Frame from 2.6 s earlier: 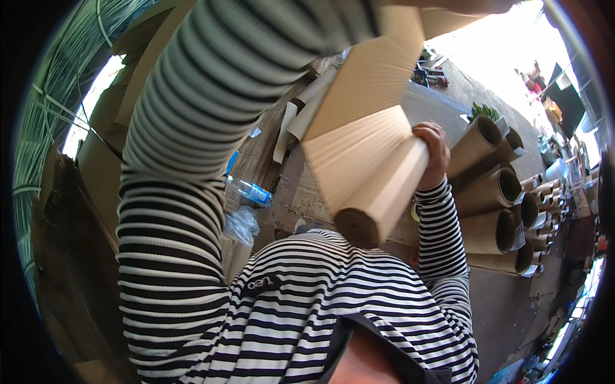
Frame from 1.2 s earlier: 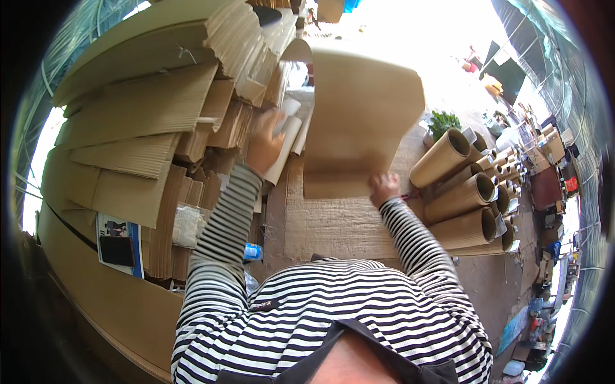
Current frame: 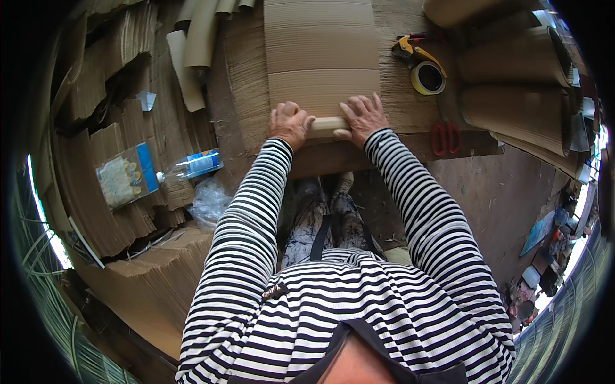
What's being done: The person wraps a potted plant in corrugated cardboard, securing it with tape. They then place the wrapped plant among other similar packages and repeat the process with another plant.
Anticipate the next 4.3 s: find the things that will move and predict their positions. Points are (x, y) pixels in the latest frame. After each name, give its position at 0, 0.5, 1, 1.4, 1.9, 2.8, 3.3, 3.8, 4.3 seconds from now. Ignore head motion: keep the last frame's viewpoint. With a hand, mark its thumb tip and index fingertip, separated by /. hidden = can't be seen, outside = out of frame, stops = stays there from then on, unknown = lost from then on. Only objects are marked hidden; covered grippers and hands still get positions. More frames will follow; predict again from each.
corrugated cardboard sheet: (322, 67) (318, 52) (319, 31) (315, 15) outside outside (315, 36) (310, 18) (304, 1)
left hand: (310, 119)/(304, 115) (322, 106)/(314, 102) (320, 56)/(309, 62) (321, 34)/(312, 40) (318, 9)/(310, 11) (315, 14)/(309, 6) (318, 92)/(311, 93) (300, 44)/(292, 51) (294, 9)/(286, 13)
right hand: (337, 128)/(345, 103) (342, 82)/(346, 78) (331, 60)/(336, 58) (333, 47)/(338, 47) (336, 14)/(341, 15) (331, 24)/(329, 7) (335, 103)/(341, 90) (322, 54)/(329, 51) (307, 12)/(313, 11)

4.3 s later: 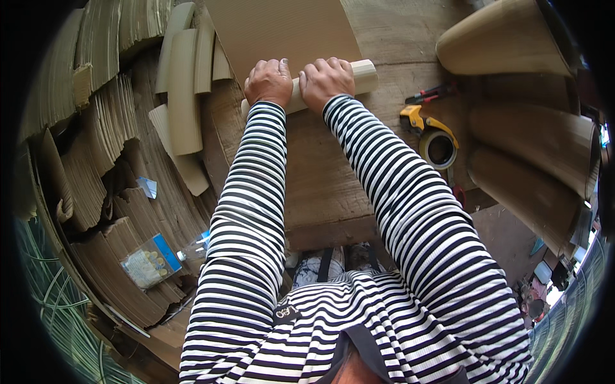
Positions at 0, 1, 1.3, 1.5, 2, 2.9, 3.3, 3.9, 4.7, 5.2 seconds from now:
corrugated cardboard sheet: (296, 56) (308, 66) (329, 133) (320, 114) (308, 105) (322, 87) (304, 73) (253, 118) (281, 59) (288, 80)
left hand: (285, 67)/(278, 72) (307, 126)/(296, 107) (334, 192)/(325, 176) (315, 136)/(304, 134) (298, 95)/(290, 95) (306, 80)/(294, 64) (281, 47)/(278, 53) (210, 93)/(213, 76) (349, 111)/(322, 68) (309, 110)/(298, 93)
right hand: (301, 73)/(308, 70) (323, 113)/(316, 87) (347, 195)/(349, 169) (335, 139)/(344, 132) (315, 95)/(326, 92) (309, 51)/(322, 55) (290, 50)/(296, 42) (280, 132)/(269, 82) (330, 69)/(319, 69) (331, 193)/(325, 203)

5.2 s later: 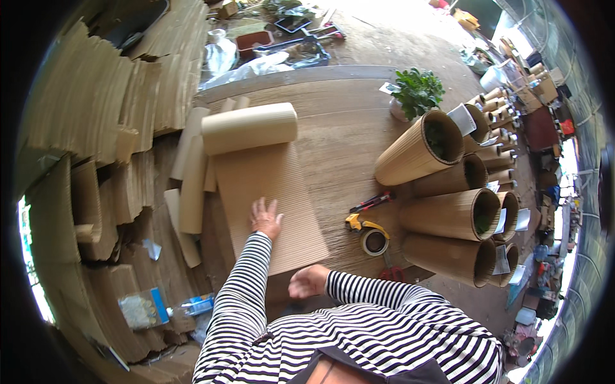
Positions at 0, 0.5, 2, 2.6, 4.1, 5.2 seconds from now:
corrugated cardboard sheet: (264, 187) (261, 167) (272, 173) stops
leafy potted plant: (414, 95) (414, 95) (334, 95) (286, 216) (274, 251) (295, 300)
white paper label: (389, 88) (389, 88) (317, 108) (268, 248) (219, 265) (219, 265)
left hand: (281, 216)/(274, 202) (279, 194)/(272, 192) (281, 192)/(273, 190) (277, 243)/(274, 236) (306, 244)/(304, 240) (309, 283)/(309, 280)
right hand: (296, 275)/(292, 281) (383, 126)/(384, 128) (341, 108)/(342, 111) (322, 215)/(319, 209) (305, 229)/(314, 201) (325, 275)/(329, 244)

